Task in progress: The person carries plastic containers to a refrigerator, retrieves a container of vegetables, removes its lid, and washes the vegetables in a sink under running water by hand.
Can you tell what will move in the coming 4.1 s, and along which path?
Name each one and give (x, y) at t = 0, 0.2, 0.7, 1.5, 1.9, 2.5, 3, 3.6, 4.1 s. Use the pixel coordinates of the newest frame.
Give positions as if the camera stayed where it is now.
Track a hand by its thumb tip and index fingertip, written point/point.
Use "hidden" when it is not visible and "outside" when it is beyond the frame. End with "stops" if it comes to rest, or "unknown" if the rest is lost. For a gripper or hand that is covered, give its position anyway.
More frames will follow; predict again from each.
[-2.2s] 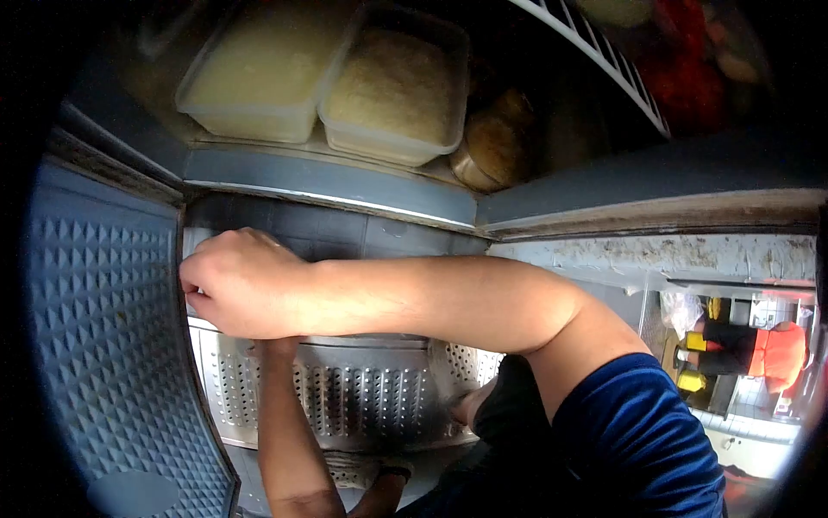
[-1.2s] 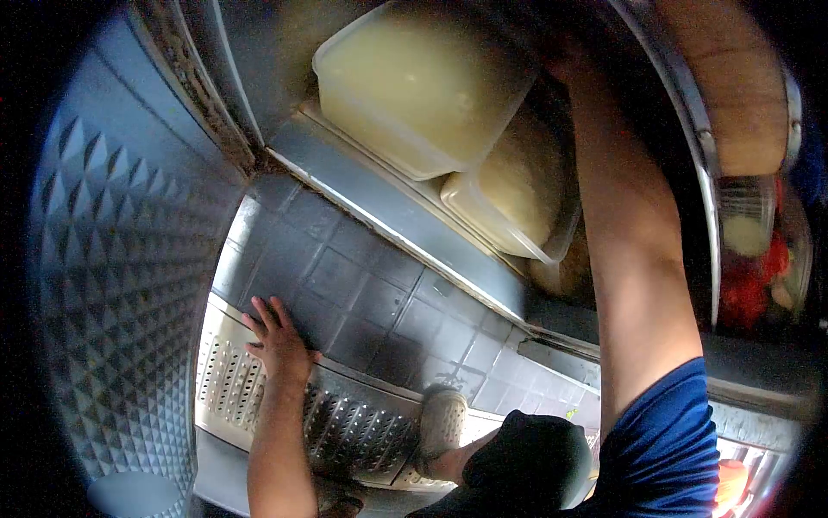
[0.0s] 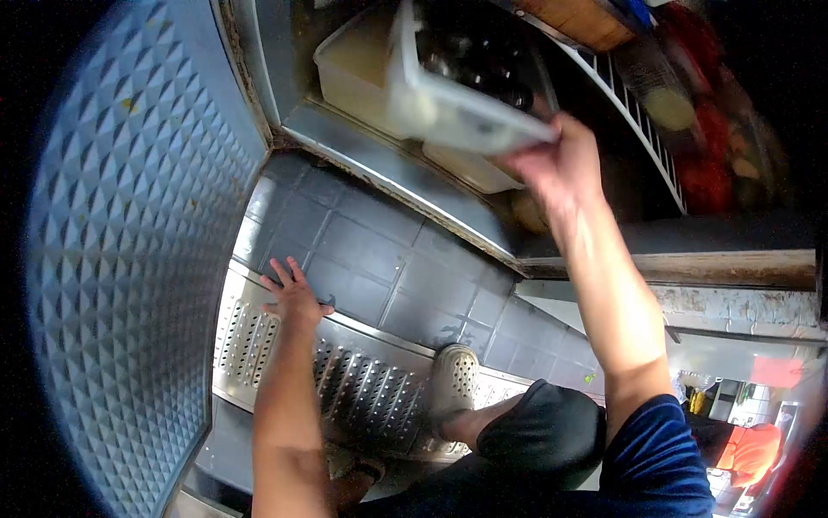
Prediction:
clear plastic tub of dark and white eggs: (468, 78) (421, 166) (386, 302) (398, 313) stops
left hand: (330, 312)/(287, 259) (325, 314)/(286, 260) (304, 306)/(283, 268) (328, 317)/(284, 263) (311, 312)/(281, 263) (303, 301)/(280, 260) stops
right hand: (545, 119)/(532, 102) (533, 240)/(502, 188) (466, 308)/(440, 276) (470, 84)/(471, 70) (501, 36)/(508, 24) (509, 18)/(508, 18) (509, 17)/(505, 16) (516, 12)/(508, 9) (541, 10)/(527, 2)

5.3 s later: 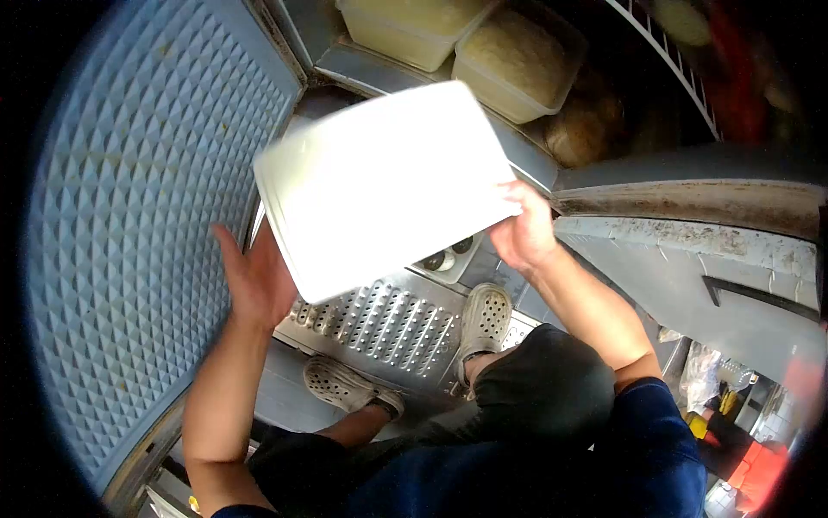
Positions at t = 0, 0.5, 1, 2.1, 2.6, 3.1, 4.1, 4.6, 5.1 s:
plastic container of yellow vegetables: (386, 197) (410, 216) (417, 214) (427, 205) (427, 205) (427, 205) (419, 211) (402, 250) (379, 342)
white rectangular plastic lid: (386, 189) (417, 210) (425, 208) (362, 101) (439, 53) (349, 112) (419, 208) (402, 250) (379, 344)
left hand: (217, 224)/(295, 198) (382, 263)/(376, 243) (386, 275)/(355, 215) (305, 166)/(327, 148) (422, 64)/(430, 63) (325, 187)/(323, 166) (354, 246)/(340, 242) (326, 289)/(310, 286) (311, 339)/(302, 327)
right hand: (499, 186)/(470, 155) (476, 172)/(458, 164) (481, 178)/(506, 193) (550, 438)/(497, 429) (518, 430)/(468, 425) (559, 157)/(538, 140) (486, 172)/(483, 171) (471, 230)/(466, 225) (447, 366)/(443, 368)

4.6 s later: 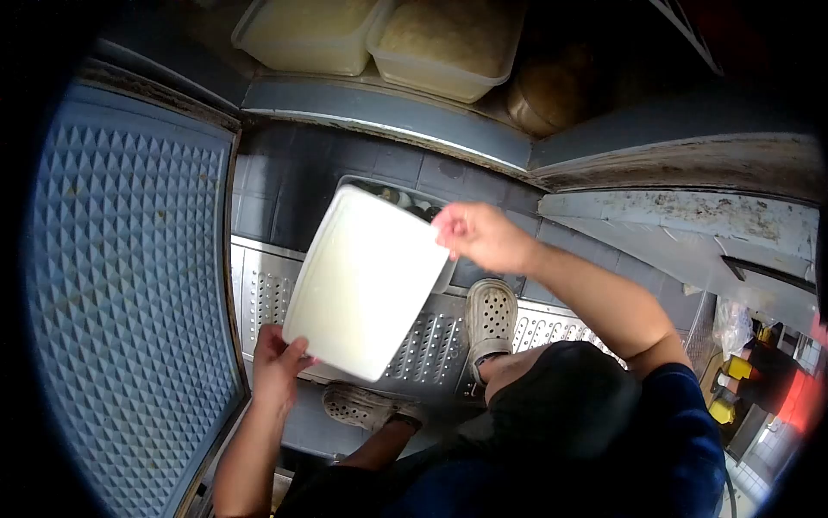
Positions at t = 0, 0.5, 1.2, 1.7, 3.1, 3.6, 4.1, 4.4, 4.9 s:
clear plastic tub of dark and white eggs: (408, 203) (408, 203) (394, 233) (388, 249) (495, 3) outside hidden hidden hidden
plastic container of yellow vegetables: (366, 284) (375, 372) (377, 350) stops
white rectangular plastic lid: (366, 282) (375, 373) (377, 353) stops
left hand: (304, 337)/(290, 335) (311, 379)/(300, 369) (332, 256)/(326, 248) (302, 306)/(289, 297) (285, 326)/(286, 323) (294, 325)/(296, 324) (309, 338)/(307, 333) (329, 366)/(322, 359) (330, 365)/(328, 351)
right hand: (436, 242)/(432, 237) (448, 384)/(446, 385) (446, 257)/(451, 261) (457, 259)/(474, 259) (557, 22)/(563, 21) (555, 8)/(560, 3) (532, 17)/(566, 8) (440, 341)/(446, 327) (425, 337)/(430, 328)

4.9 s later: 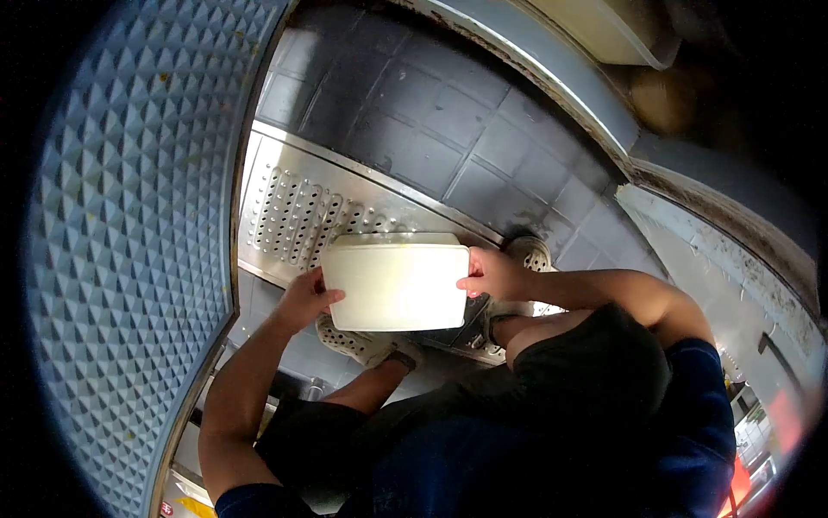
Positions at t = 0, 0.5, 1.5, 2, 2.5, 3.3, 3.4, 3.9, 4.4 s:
plastic container of yellow vegetables: (395, 278) (397, 275) (413, 366) outside hidden hidden hidden hidden outside
white rectangular plastic lid: (395, 287) (396, 290) (415, 385) outside hidden hidden hidden hidden outside
left hand: (343, 293)/(342, 275) (339, 291)/(337, 281) (341, 411)/(332, 396) unknown
right hand: (459, 285)/(466, 276) (459, 289)/(461, 276) (519, 382)/(531, 356) unknown

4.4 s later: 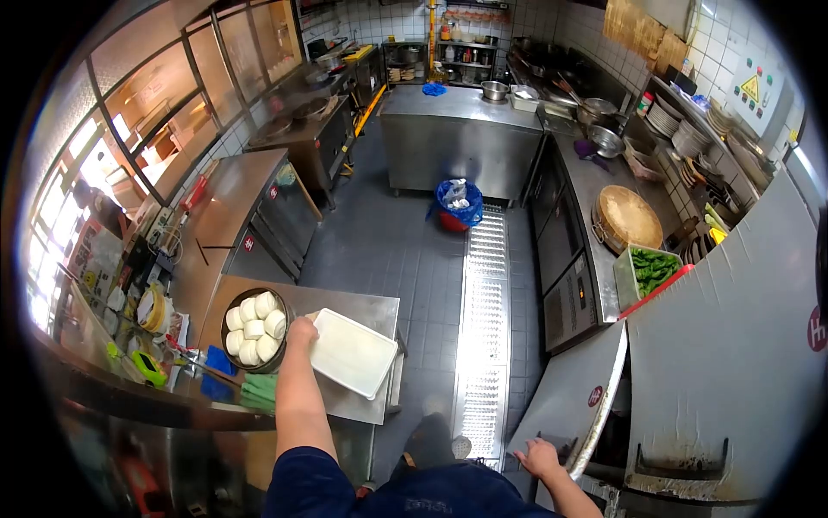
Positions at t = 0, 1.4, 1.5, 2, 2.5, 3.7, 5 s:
plastic container of yellow vegetables: (351, 355) (376, 313) (384, 295) (407, 203) (380, 138) (349, 77) (397, 44)
white rectangular plastic lid: (351, 352) (376, 312) (384, 293) (406, 202) (379, 138) (349, 77) (397, 44)
left hand: (310, 336)/(308, 330) (341, 323)/(332, 323) (349, 307)/(340, 308) (374, 220)/(365, 221) (354, 146)/(348, 148) (333, 80)/(328, 81) (388, 44)/(384, 45)
right hand: (515, 453)/(528, 448) (413, 300)/(420, 299) (418, 278)/(425, 276) (431, 184)/(436, 183) (403, 127)/(404, 129) (367, 73)/(368, 74) (411, 42)/(411, 43)

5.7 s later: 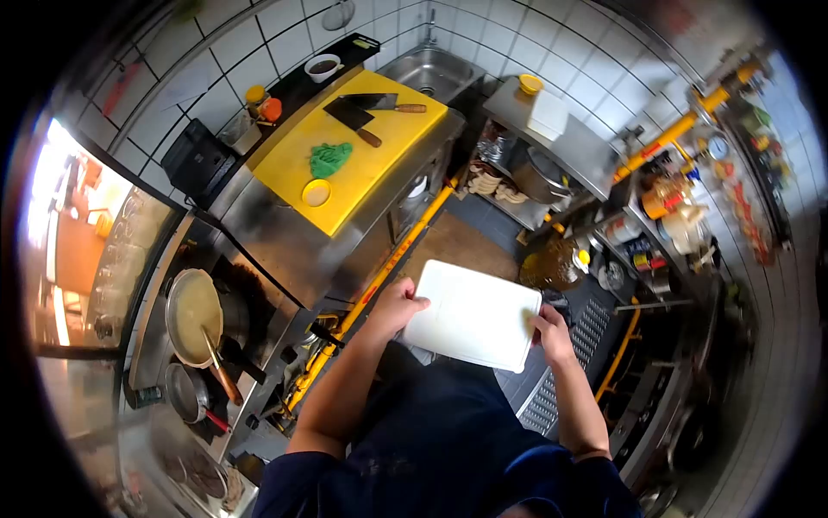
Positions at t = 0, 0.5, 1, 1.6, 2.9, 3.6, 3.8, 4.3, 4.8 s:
plastic container of yellow vegetables: (472, 316) (418, 192) (387, 148) (378, 135) (343, 135) (337, 137) (337, 137) (333, 143) (312, 177)
white rectangular plastic lid: (472, 315) (418, 191) (387, 147) (377, 134) (342, 135) (337, 136) (337, 136) (332, 143) (312, 176)
green cloth: (329, 158) (329, 158) (329, 158) (324, 155) (279, 148) stops
small round yellow cup: (316, 193) (316, 193) (316, 193) (316, 193) (316, 188) (281, 231) stops
left hand: (428, 301)/(413, 300) (376, 195)/(364, 196) (351, 150)/(343, 151) (318, 139)/(314, 135) (327, 191)/(301, 181) (295, 226)/(262, 231) (302, 196)/(290, 204) (343, 168)/(337, 175) (316, 215)/(311, 217)
right hand: (531, 316)/(528, 315) (466, 182)/(461, 183) (428, 143)/(429, 147) (418, 133)/(415, 137) (377, 133)/(377, 136) (396, 138)/(400, 140) (389, 120)/(387, 118) (364, 133)/(356, 130) (343, 167)/(333, 161)

